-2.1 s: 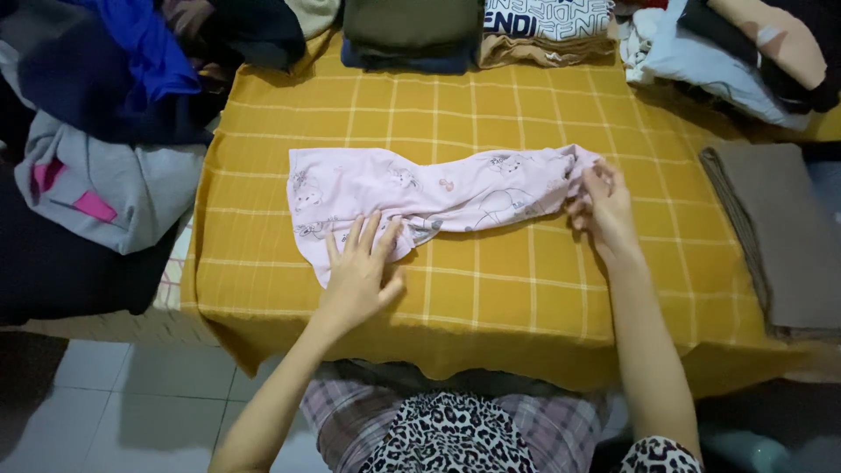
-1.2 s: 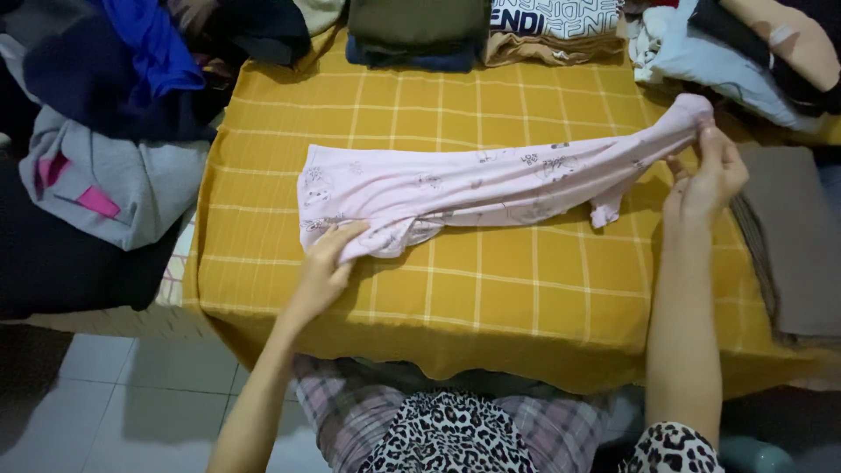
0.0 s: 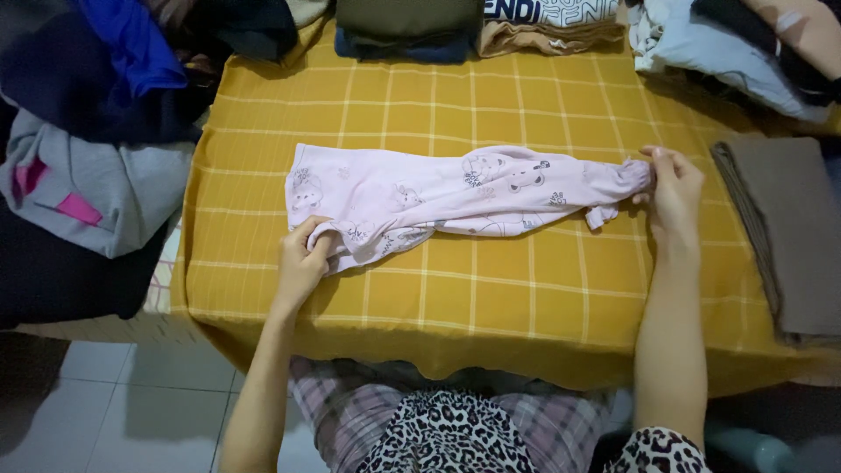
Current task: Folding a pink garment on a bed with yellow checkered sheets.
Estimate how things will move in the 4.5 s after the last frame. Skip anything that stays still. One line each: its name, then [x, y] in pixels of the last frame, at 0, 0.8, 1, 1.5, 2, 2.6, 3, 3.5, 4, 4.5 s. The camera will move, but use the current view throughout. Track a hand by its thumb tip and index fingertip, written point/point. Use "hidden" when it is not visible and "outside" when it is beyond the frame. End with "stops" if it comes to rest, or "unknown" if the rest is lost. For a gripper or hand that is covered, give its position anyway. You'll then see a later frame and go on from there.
left hand: [331, 231]/[338, 229] [325, 235]/[336, 225] [308, 233]/[320, 215] [310, 234]/[323, 227] [316, 212]/[323, 216] [308, 178]/[317, 191] [321, 138]/[333, 142] [327, 143]/[336, 155] [332, 150]/[337, 162] [322, 154]/[327, 159]
right hand: [658, 149]/[641, 152] [646, 178]/[643, 174] [676, 165]/[675, 165] [678, 168]/[671, 166] [668, 184]/[660, 201] [681, 176]/[676, 183] [667, 131]/[664, 137] [671, 150]/[657, 176] [636, 168]/[633, 175] [659, 159]/[658, 156]

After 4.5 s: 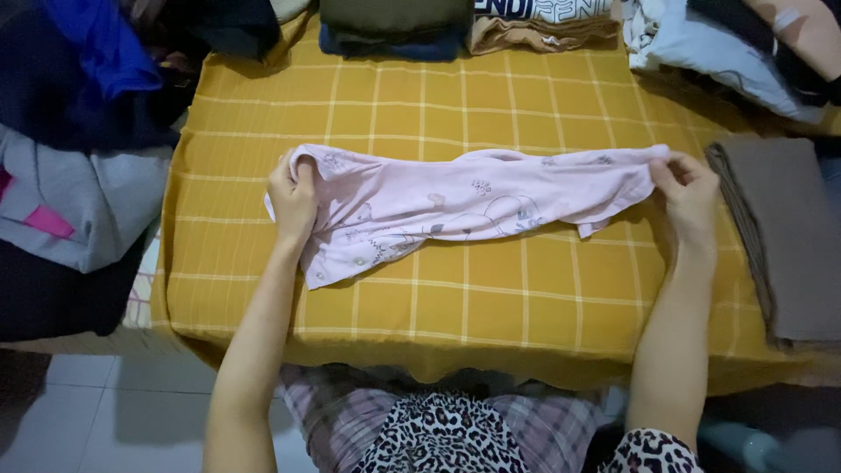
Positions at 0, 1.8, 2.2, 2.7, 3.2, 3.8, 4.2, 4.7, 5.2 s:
pink printed shirt: [457, 200] [448, 63] [473, 187] [477, 186] [475, 198] [461, 224] [464, 181] [460, 190] [461, 182]
left hand: [308, 159]/[314, 164] [271, 155]/[281, 132] [293, 280]/[298, 243] [324, 302]/[331, 281] [348, 367]/[358, 348] [226, 386]/[233, 372] [237, 223]/[237, 195] [264, 248]/[249, 226] [307, 214]/[318, 190]
right hand: [652, 160]/[651, 157] [820, 160]/[818, 166] [694, 267]/[691, 260] [715, 260]/[714, 254] [679, 281]/[681, 254] [717, 329]/[704, 324] [689, 208]/[686, 199] [664, 213]/[664, 202] [614, 229]/[617, 218]

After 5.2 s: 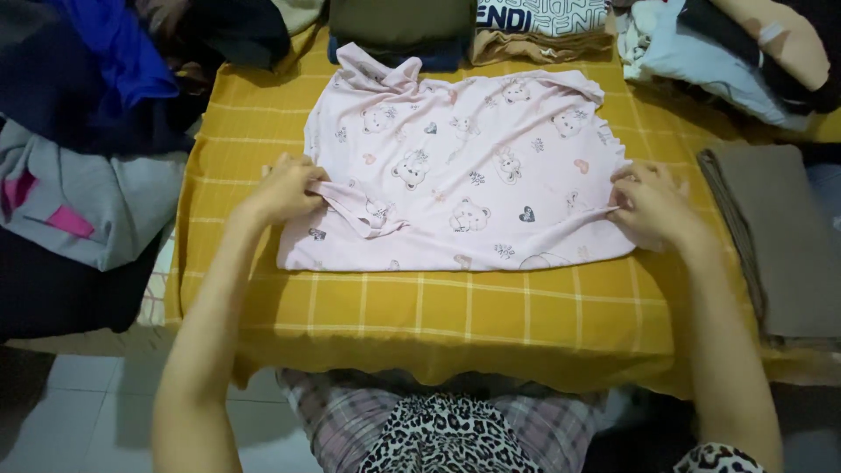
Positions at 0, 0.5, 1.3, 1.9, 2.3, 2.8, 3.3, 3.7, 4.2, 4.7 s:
pink printed shirt: [464, 175] [464, 165] [465, 169] [466, 170] [464, 169] [462, 164] [468, 180] [463, 205] [466, 196] [465, 197]
left hand: [318, 202]/[329, 180] [300, 157]/[308, 149] [300, 161]/[287, 161] [304, 233]/[301, 220] [296, 242]/[299, 242] [290, 225]/[297, 228] [263, 247]/[259, 265] [273, 272]/[249, 257] [338, 116]/[333, 109] [332, 86]/[330, 94]
right hand: [610, 219]/[614, 209] [630, 176]/[634, 169] [636, 199]/[662, 164] [636, 219]/[661, 195] [644, 213]/[644, 217] [631, 206]/[639, 203] [668, 243]/[689, 220] [672, 253]/[701, 236] [593, 118]/[600, 103] [611, 102]/[611, 101]

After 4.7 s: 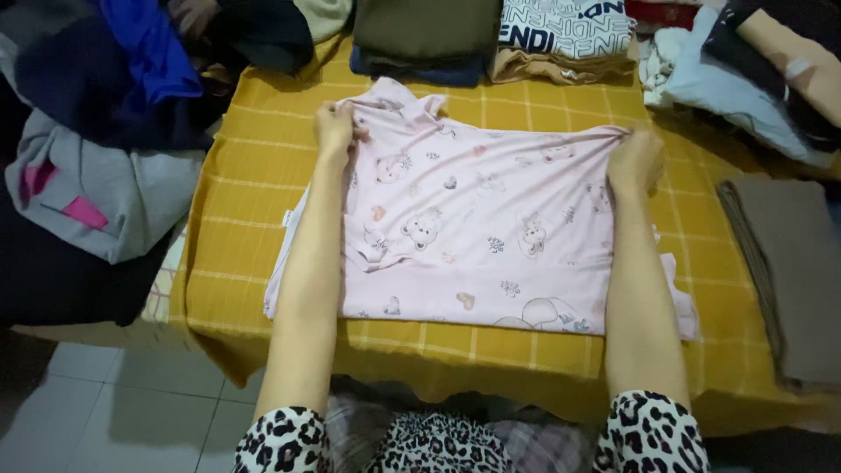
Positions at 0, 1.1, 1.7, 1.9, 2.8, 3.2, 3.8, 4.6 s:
pink printed shirt: [476, 221] [475, 242] [483, 243] [483, 272] [487, 271] [489, 271] [501, 273] [493, 272]
left hand: [350, 104]/[348, 111] [345, 114]/[353, 121] [318, 111]/[330, 121] [304, 190]/[315, 200] [330, 219]/[337, 193] [327, 212]/[336, 203] [311, 211]/[318, 193] [312, 181]/[308, 181]
right hand: [630, 138]/[630, 136] [632, 140]/[641, 138] [690, 186]/[686, 177] [687, 268]/[681, 251] [406, 221]/[406, 203] [410, 241]/[392, 216] [414, 235]/[411, 228] [442, 246]/[443, 214]

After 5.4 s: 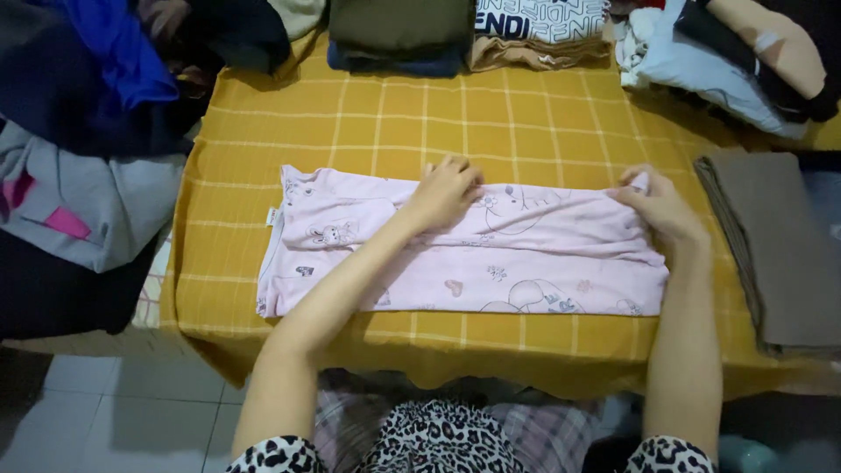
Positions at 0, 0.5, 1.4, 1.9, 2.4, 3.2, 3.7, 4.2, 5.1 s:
pink printed shirt: [463, 246] [459, 252] [445, 257] stops
left hand: [482, 190]/[477, 182] [542, 251]/[546, 227] [625, 258]/[624, 241] [631, 245]/[626, 235] [633, 248]/[627, 239] [632, 247]/[632, 236] [633, 243]/[631, 235] [635, 248]/[631, 240] [636, 250]/[633, 242]
right hand: [615, 193]/[624, 185] [618, 203]/[621, 175] [644, 207]/[643, 197] [595, 200]/[592, 181] [617, 199]/[619, 185] [619, 215]/[614, 203] [634, 192]/[628, 193] [620, 200]/[632, 176] [677, 177]/[676, 173]

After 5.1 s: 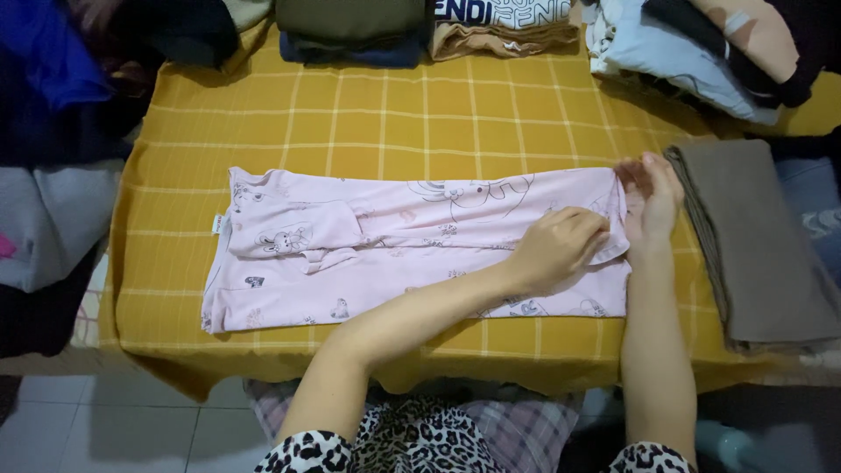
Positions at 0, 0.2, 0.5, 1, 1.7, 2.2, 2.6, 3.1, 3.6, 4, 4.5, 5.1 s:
left hand: [606, 237]/[604, 228] [606, 237]/[602, 229] [606, 234]/[601, 224] [601, 227]/[602, 217] [605, 230]/[607, 217] [605, 231]/[607, 219] [606, 233]/[609, 221] [606, 233]/[607, 219] [613, 252]/[613, 234] [622, 272]/[631, 264] [645, 279]/[644, 264] [593, 261]/[599, 218]
right hand: [647, 160]/[645, 156] [634, 172]/[632, 160] [602, 209]/[596, 180] [589, 203]/[583, 178] [607, 191]/[607, 177] [611, 187]/[603, 180] [591, 203]/[593, 187] [624, 194]/[620, 183] [646, 180]/[641, 174] [638, 181]/[632, 172] [639, 179]/[634, 170] [639, 185]/[635, 186]

